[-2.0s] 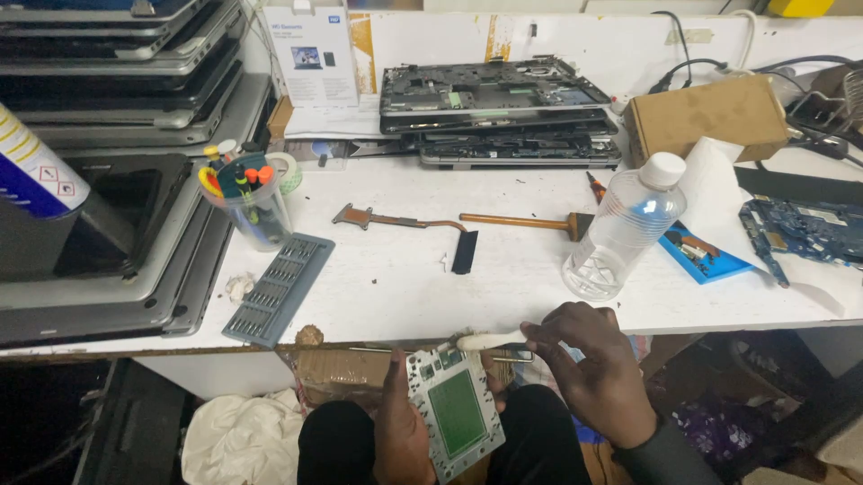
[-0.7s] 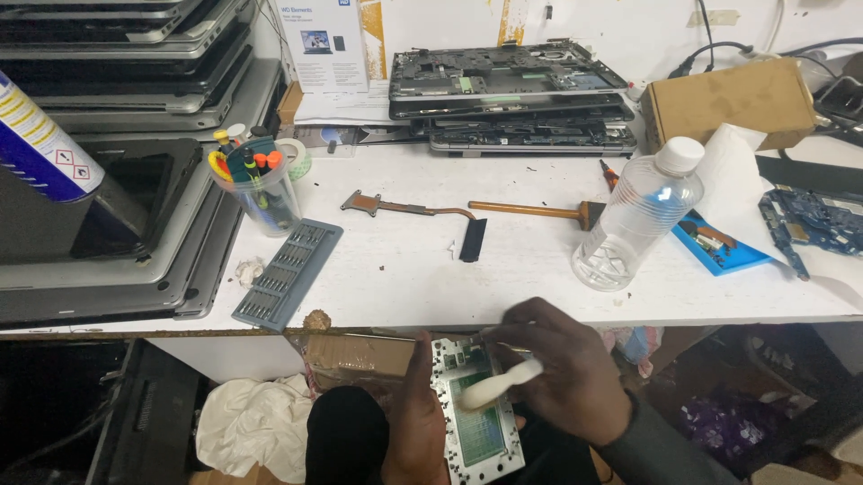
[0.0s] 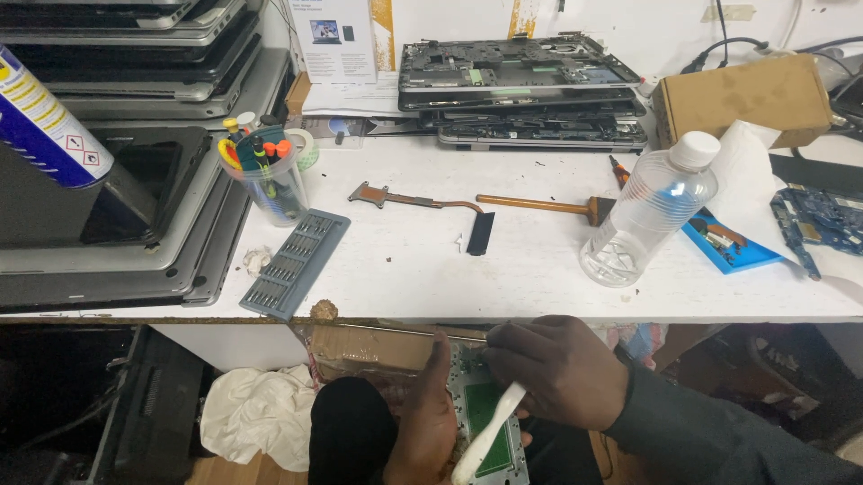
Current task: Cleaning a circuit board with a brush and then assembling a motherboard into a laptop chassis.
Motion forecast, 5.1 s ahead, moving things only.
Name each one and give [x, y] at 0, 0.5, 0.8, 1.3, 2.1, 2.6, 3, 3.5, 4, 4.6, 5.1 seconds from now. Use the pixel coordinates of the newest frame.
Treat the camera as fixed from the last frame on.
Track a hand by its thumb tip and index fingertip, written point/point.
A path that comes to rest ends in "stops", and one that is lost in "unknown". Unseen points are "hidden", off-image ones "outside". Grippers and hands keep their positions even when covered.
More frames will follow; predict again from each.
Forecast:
green circuit board in metal frame (touchpad): [484, 419] [480, 413] [478, 408] [474, 407] [474, 407] [472, 410] [472, 408] [472, 406] [474, 404] stops
white toothbrush: [494, 427] [588, 320] [606, 343] [585, 363] [579, 355] [582, 360] [582, 358] [580, 358] [575, 359] [587, 357] [555, 372]
left hand: [456, 366]/[438, 322] [424, 337]/[515, 368] [416, 343]/[510, 358] [442, 393]/[423, 351] [431, 375]/[419, 350] [418, 353]/[456, 352] [417, 351]/[421, 354] [421, 362]/[434, 338] [443, 390]/[419, 344] [417, 337]/[470, 337] [426, 341]/[484, 344]
right hand: [493, 379]/[482, 357] [538, 325]/[541, 349] [559, 340]/[529, 370] [541, 378]/[488, 356] [538, 373]/[493, 358] [542, 378]/[489, 360] [543, 375]/[490, 358] [542, 375]/[492, 357] [538, 374]/[493, 358] [509, 370]/[508, 357] [500, 357]/[492, 341]

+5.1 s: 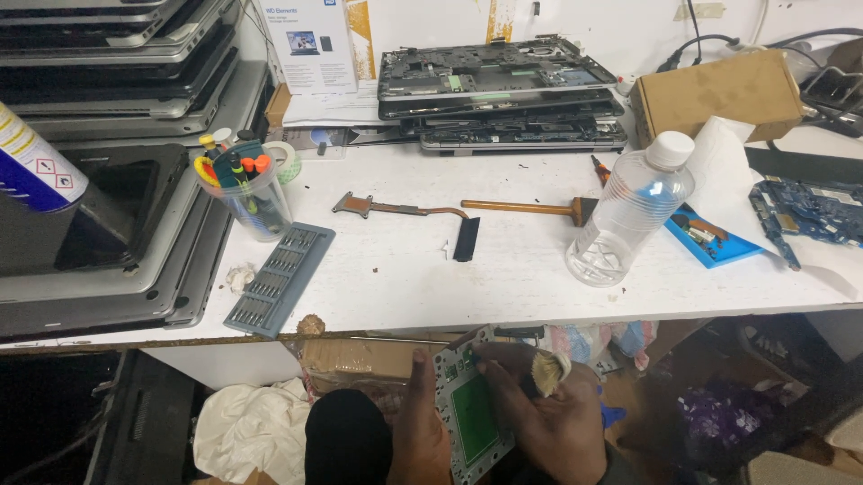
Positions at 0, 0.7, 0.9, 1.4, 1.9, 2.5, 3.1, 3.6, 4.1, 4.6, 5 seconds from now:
green circuit board in metal frame (touchpad): [472, 408] [471, 408] [472, 409] [487, 405] [484, 405] [498, 406] [494, 402] [486, 411] [496, 421] stops
white toothbrush: [546, 376] [542, 409] [552, 397] [735, 240] [638, 321] [576, 362] [586, 362] [683, 235] [543, 354] [533, 349] [540, 341]
clear plastic bottle: [631, 213] [631, 213] [631, 213] [628, 219] [605, 308] [550, 336] [552, 338] [646, 218] stops
left hand: [417, 350]/[476, 350] [462, 362]/[405, 350] [461, 359]/[429, 337] [487, 358]/[504, 345] [478, 358]/[488, 344] [484, 365]/[478, 362] [476, 357]/[466, 358] [481, 367]/[500, 365] [493, 376]/[484, 371] [492, 383]/[490, 355] [494, 383]/[499, 356]
right hand: [490, 364]/[482, 348] [490, 382]/[475, 372] [487, 395]/[479, 380] [629, 241]/[718, 192] [636, 358]/[592, 257] [611, 366]/[575, 309] [622, 375]/[558, 298] [628, 243]/[676, 200] [569, 350]/[559, 348] [554, 344]/[546, 337] [575, 347]/[555, 341]

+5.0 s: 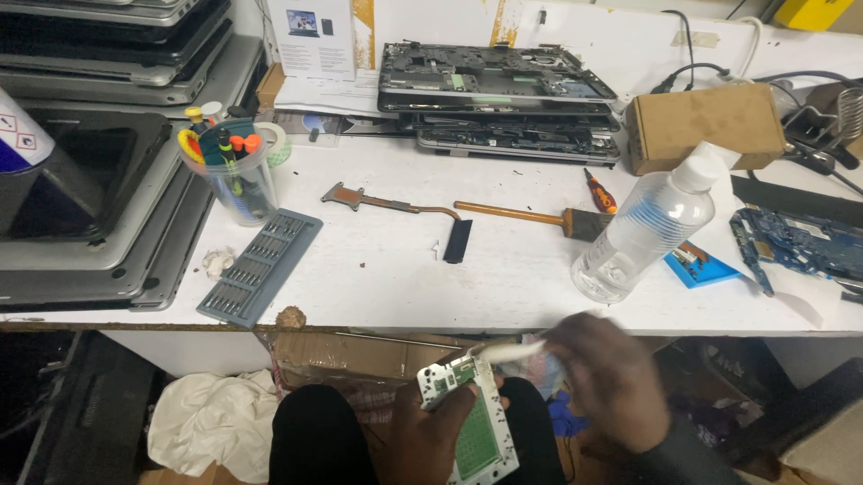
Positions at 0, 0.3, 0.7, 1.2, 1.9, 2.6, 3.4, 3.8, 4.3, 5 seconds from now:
white toothbrush: [526, 349] [490, 381] [561, 335] [483, 387] [499, 384] [564, 397] [504, 379] [512, 389] [511, 405] [519, 390]
left hand: [477, 389]/[483, 362] [489, 387]/[491, 352] [475, 389]/[471, 361] [474, 396]/[469, 358] [480, 393]/[475, 355] [452, 372]/[470, 359] [453, 385]/[442, 362] [451, 381]/[448, 360] [447, 379]/[440, 375] [449, 384]/[442, 365]
right hand: [561, 358]/[541, 350] [522, 369]/[504, 367] [584, 335]/[578, 338] [523, 364]/[516, 363] [540, 363]/[529, 364] [519, 399]/[517, 398] [468, 385]/[467, 388] [471, 385]/[459, 383] [475, 393]/[462, 380] [472, 392]/[461, 385]

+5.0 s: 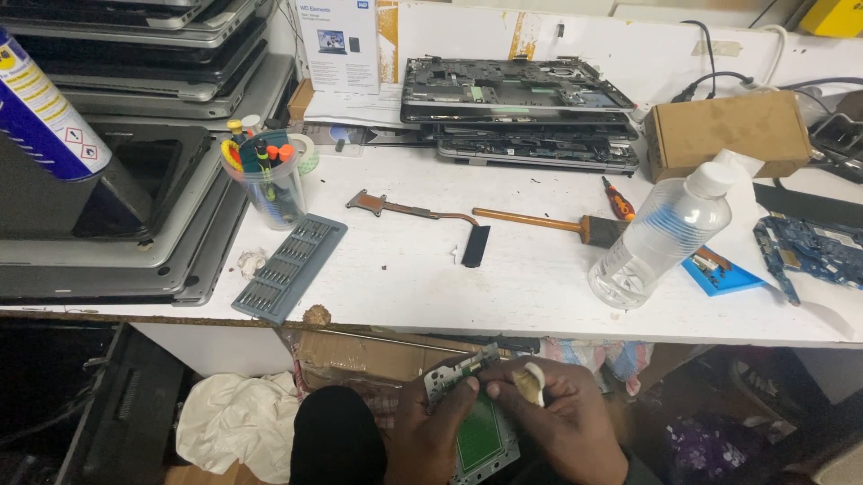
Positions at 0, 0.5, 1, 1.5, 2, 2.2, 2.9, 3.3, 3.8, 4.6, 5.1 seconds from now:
green circuit board in metal frame (touchpad): [476, 420] [472, 389] [483, 390] [486, 415] stops
white toothbrush: [534, 385] [562, 377] [580, 386] [619, 364] [551, 270] [549, 272] [560, 274] stops
left hand: [467, 381]/[460, 364] [468, 380]/[479, 352] [482, 373]/[495, 349] [490, 377]/[499, 352] [483, 370]/[523, 373] [457, 353]/[506, 358] [463, 352]/[492, 370] [466, 360]/[492, 369] [477, 397]/[473, 366] [478, 400]/[466, 365] [471, 376]/[494, 348]
right hand: [488, 388]/[478, 382] [522, 391]/[478, 372] [551, 391]/[488, 366] [572, 364]/[548, 333] [568, 286]/[556, 250] [545, 287]/[548, 267] [496, 374]/[493, 373] [501, 370]/[495, 377] [499, 373]/[496, 379] [509, 370]/[512, 375] [490, 377]/[497, 370]

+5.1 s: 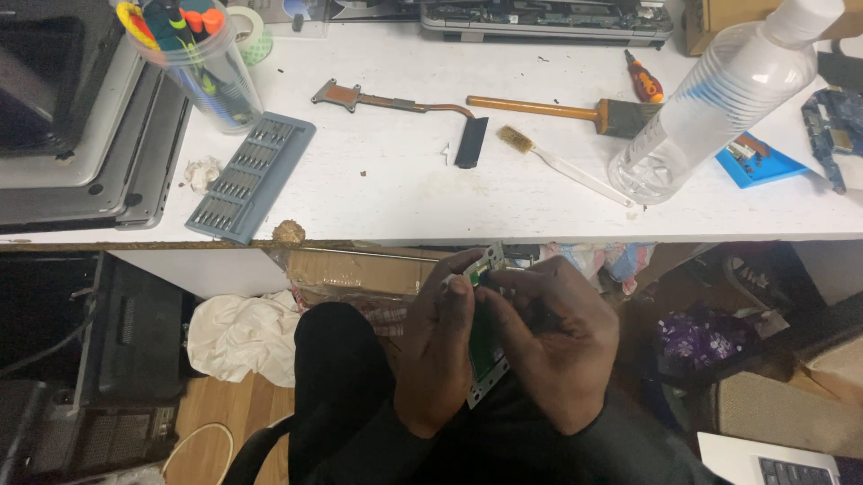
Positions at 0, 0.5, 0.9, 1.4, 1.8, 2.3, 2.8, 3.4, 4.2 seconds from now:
left hand: [460, 288]/[487, 256] [473, 300]/[486, 254] [467, 298]/[493, 258] [464, 296]/[487, 259] [470, 305]/[489, 261] [469, 306]/[496, 263] [431, 281]/[495, 260] [447, 289]/[504, 266] [454, 287]/[514, 270]
right hand: [483, 288]/[491, 280] [493, 286]/[496, 277] [488, 288]/[496, 285] [496, 283]/[494, 290] [496, 284]/[498, 289] [497, 282]/[524, 282] [501, 288]/[511, 277] [494, 307]/[512, 278] [496, 288]/[515, 254]

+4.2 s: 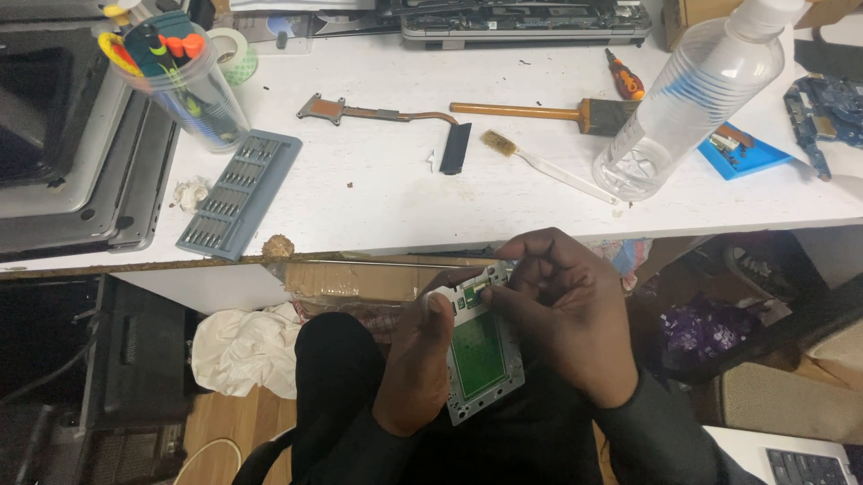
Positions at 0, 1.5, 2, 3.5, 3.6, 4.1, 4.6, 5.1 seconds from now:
green circuit board in metal frame (touchpad): [477, 346] [425, 321] [376, 303] [485, 374] [487, 375] [489, 374] [486, 376] [482, 379]
small white ribbon cable with blue tip: [430, 160] [430, 160] [428, 159] [503, 287] [498, 288] [493, 277] [482, 294] [483, 302]
left hand: [436, 295]/[499, 274] [362, 239]/[449, 253] [303, 224]/[398, 233] [443, 269]/[515, 304] [441, 283]/[456, 277] [445, 293]/[466, 273] [466, 298]/[495, 297] [476, 309]/[496, 306]
right hand: [482, 293]/[498, 259] [478, 161]/[471, 164] [435, 169]/[417, 163] [506, 263]/[500, 268] [499, 269]/[496, 273] [499, 266]/[498, 273] [490, 288]/[485, 278] [488, 288]/[482, 287]

